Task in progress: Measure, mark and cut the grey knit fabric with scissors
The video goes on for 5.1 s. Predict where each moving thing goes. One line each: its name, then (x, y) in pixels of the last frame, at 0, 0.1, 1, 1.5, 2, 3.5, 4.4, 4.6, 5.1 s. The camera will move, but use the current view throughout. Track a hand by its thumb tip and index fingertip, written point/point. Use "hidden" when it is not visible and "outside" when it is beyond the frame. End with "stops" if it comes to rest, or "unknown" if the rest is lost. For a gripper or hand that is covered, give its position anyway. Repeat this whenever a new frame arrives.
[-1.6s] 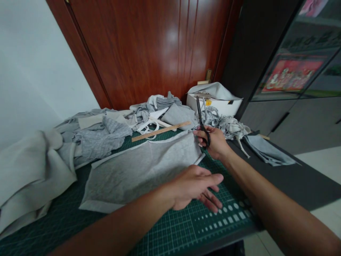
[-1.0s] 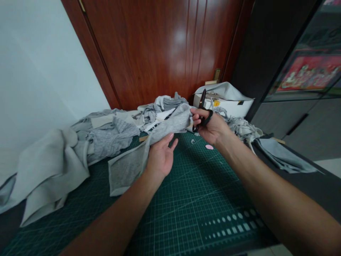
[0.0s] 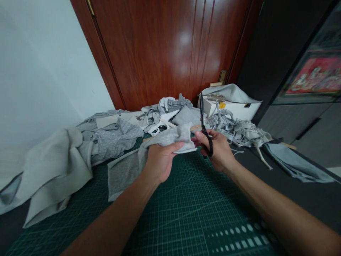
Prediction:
black scissors: (203, 128) (198, 133) (197, 134) (195, 135) (182, 141) (173, 152) stops
grey knit fabric piece: (149, 148) (147, 147) (146, 147) (144, 144) (132, 137) (125, 125) stops
left hand: (188, 143)/(180, 129) (184, 139)/(176, 128) (187, 143)/(181, 130) (190, 148)/(183, 134) (171, 132)/(165, 127) (161, 127)/(143, 102) (164, 128)/(148, 105) stops
right hand: (191, 133)/(198, 134) (188, 140)/(195, 139) (181, 153)/(193, 139) (179, 156)/(191, 140) (173, 161)/(181, 154) (166, 182)/(167, 165) (168, 178)/(171, 165) (169, 177)/(171, 165) (168, 178)/(172, 169)

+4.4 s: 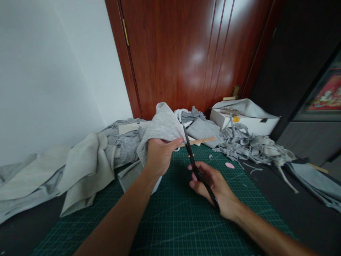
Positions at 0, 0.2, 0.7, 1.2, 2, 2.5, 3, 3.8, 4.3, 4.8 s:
left hand: (186, 138)/(172, 117) (185, 139)/(172, 118) (186, 140)/(172, 117) (185, 141)/(171, 117) (186, 143)/(172, 116) (188, 145)/(172, 115) (190, 148)/(175, 119) (191, 150)/(185, 127) (192, 152)/(188, 134) (192, 154)/(186, 137)

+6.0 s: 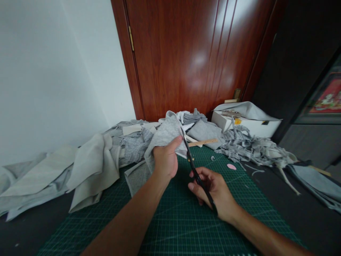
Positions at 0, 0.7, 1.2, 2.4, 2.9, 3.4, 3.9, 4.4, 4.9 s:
left hand: (184, 136)/(172, 125) (186, 138)/(175, 127) (187, 138)/(174, 125) (190, 140)/(177, 127) (184, 137)/(174, 127) (183, 137)/(173, 128) (185, 139)/(176, 131) (183, 139)/(173, 130) (187, 142)/(182, 140)
right hand: (186, 187)/(190, 180) (187, 184)/(191, 178) (186, 184)/(192, 179) (187, 181)/(193, 175) (187, 181)/(193, 177) (186, 185)/(191, 178) (188, 182)/(192, 175) (188, 183)/(191, 176) (190, 179)/(192, 174)

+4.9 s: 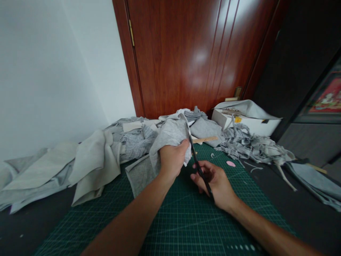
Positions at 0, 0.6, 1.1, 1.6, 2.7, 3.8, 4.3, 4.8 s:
black scissors: (195, 157) (196, 157) (196, 156) (193, 157) (188, 162) (187, 163) (192, 162) (202, 155)
grey knit fabric piece: (161, 140) (162, 140) (158, 143) (153, 146) (149, 138) stops
right hand: (190, 175)/(192, 170) (189, 175)/(193, 171) (189, 173)/(193, 171) (187, 176)/(192, 173) (185, 186)/(189, 180) (186, 187)/(189, 180) (188, 186)/(192, 175) (200, 170)/(201, 167)

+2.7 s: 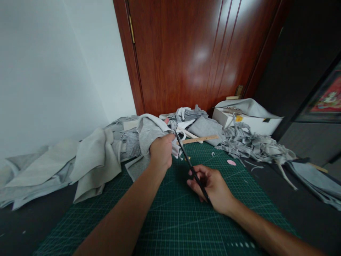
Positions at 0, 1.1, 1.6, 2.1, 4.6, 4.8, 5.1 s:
black scissors: (188, 161) (187, 161) (193, 160) (203, 154) (234, 137) (223, 139) (226, 139)
grey knit fabric piece: (149, 137) (150, 136) (150, 137) (150, 137) (196, 150) (194, 148) (193, 148)
left hand: (177, 133)/(170, 120) (171, 130)/(167, 130) unknown
right hand: (186, 184)/(189, 179) (186, 185)/(189, 178) (189, 184)/(193, 174) (201, 168)/(201, 166) (220, 138)/(226, 142) (209, 150)/(219, 144) (217, 151)/(222, 146)

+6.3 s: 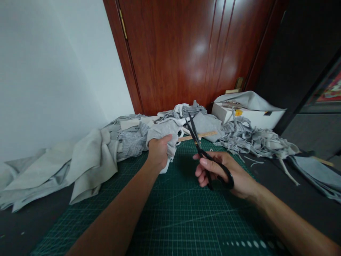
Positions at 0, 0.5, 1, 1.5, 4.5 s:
black scissors: (199, 147) (185, 164) (183, 163) (182, 165) (192, 154)
grey knit fabric piece: (160, 134) (153, 129) (152, 128) (155, 130) (167, 133)
left hand: (175, 135)/(168, 131) (166, 129)/(157, 119) (166, 131)/(158, 116) (171, 133)/(164, 120) (187, 144)/(179, 133)
right hand: (197, 160)/(196, 165) (185, 184)/(185, 192) (179, 191)/(183, 186) (175, 191)/(180, 185) (184, 171)/(190, 172)

